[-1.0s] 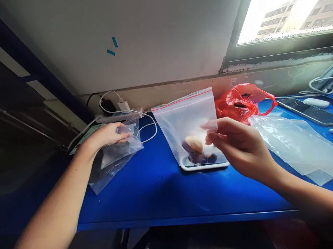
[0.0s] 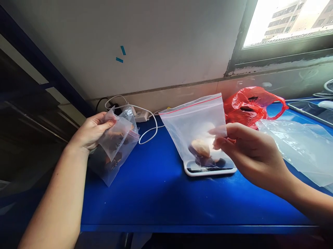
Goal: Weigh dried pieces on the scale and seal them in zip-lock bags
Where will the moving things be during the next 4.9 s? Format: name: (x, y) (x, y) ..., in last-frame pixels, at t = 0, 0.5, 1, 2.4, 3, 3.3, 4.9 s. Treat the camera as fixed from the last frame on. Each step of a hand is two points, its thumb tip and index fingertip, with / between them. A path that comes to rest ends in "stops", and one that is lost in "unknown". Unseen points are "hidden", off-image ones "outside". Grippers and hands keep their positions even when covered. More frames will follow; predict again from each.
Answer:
zip-lock bag with pale round slices: (199, 133) (201, 136) (197, 144) (177, 139) (190, 130) (233, 94) (283, 98)
zip-lock bag with tan and dark pieces: (113, 149) (114, 150) hidden (104, 160) stops
right hand: (218, 141)/(209, 137) (220, 146)/(212, 144) (222, 154)/(213, 152) (220, 136)/(214, 120) (206, 136)/(202, 134) (253, 97)/(254, 99) (304, 97)/(309, 97)

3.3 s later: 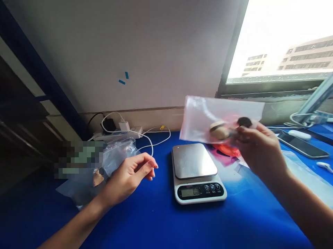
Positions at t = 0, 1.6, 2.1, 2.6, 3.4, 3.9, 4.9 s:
zip-lock bag with pale round slices: (221, 122) (263, 126) hidden hidden (239, 108) (220, 138) (206, 233)
red plastic carrier bag: (226, 147) (226, 147) (226, 147) (223, 133) stops
left hand: (157, 162)/(157, 171) (164, 194)/(170, 195) (254, 158)/(259, 147) (215, 118)/(218, 122) (177, 159)/(181, 148) (169, 178)/(176, 157) (184, 205)/(171, 214)
right hand: (237, 127)/(238, 129) (279, 127)/(282, 128) unknown

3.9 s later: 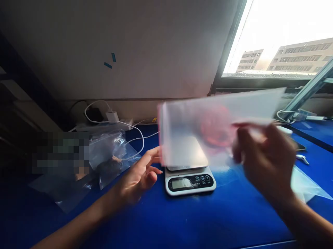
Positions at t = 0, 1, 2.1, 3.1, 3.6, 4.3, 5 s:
zip-lock bag with pale round slices: (213, 131) (194, 226) (184, 240) (225, 185) (250, 152) stops
zip-lock bag with tan and dark pieces: (70, 183) (70, 183) (70, 183) (70, 183) (78, 178) (141, 168) (164, 234)
left hand: (158, 173)/(167, 151) (173, 199)/(160, 208) (175, 198)/(178, 205) (122, 141)/(123, 144) (104, 145)/(94, 145) (127, 162)/(126, 163) (95, 164)/(85, 162)
right hand: (234, 134)/(224, 131) (203, 186)/(202, 193) (187, 202)/(192, 213) unknown

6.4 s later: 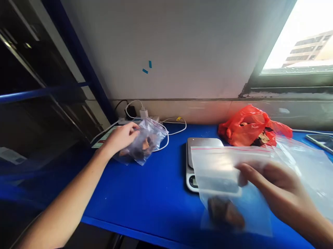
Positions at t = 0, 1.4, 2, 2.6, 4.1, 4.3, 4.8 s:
zip-lock bag with tan and dark pieces: (229, 190) (230, 167) (230, 168) (219, 202) (215, 231) (217, 233) (218, 226)
zip-lock bag with dark pieces: (139, 142) hidden (123, 118) (135, 140) stops
right hand: (236, 167)/(240, 185) (242, 149)/(237, 154) (240, 149)/(239, 157) (226, 178)/(222, 187) (206, 206)/(192, 199) (204, 203)/(197, 202) (210, 186)/(207, 193)

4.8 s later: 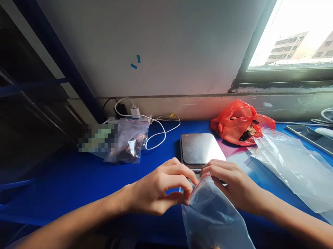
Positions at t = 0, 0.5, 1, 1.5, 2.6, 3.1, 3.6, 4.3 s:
zip-lock bag with tan and dark pieces: (213, 218) (206, 215) (165, 112) (282, 84) (261, 110) (254, 101) (238, 126) (184, 210)
left hand: (189, 196)/(189, 205) (184, 177)/(185, 180) (152, 102)/(147, 107) (264, 78)/(266, 83) (231, 102)/(240, 83) (183, 143)/(182, 125) (178, 161)/(179, 147) (175, 173)/(180, 178)
right hand: (205, 181)/(202, 187) (217, 196)/(226, 205) (224, 151)/(210, 142) (293, 125)/(276, 126) (274, 104)/(282, 112) (263, 84)/(262, 85) unknown

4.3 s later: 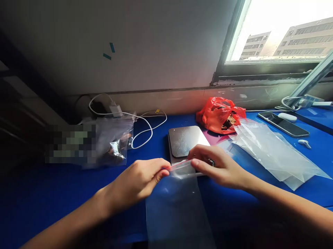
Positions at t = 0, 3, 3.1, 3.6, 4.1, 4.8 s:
zip-lock bag with tan and dark pieces: (176, 206) hidden (261, 152) stops
zip-lock bag with dark pieces: (110, 142) (134, 154) (156, 162) (163, 184) (164, 199) (161, 209)
left hand: (164, 171)/(170, 175) (130, 137)/(137, 128) (143, 148)/(154, 139) (161, 167)/(174, 158) (167, 175)/(171, 182) (169, 177)/(173, 183)

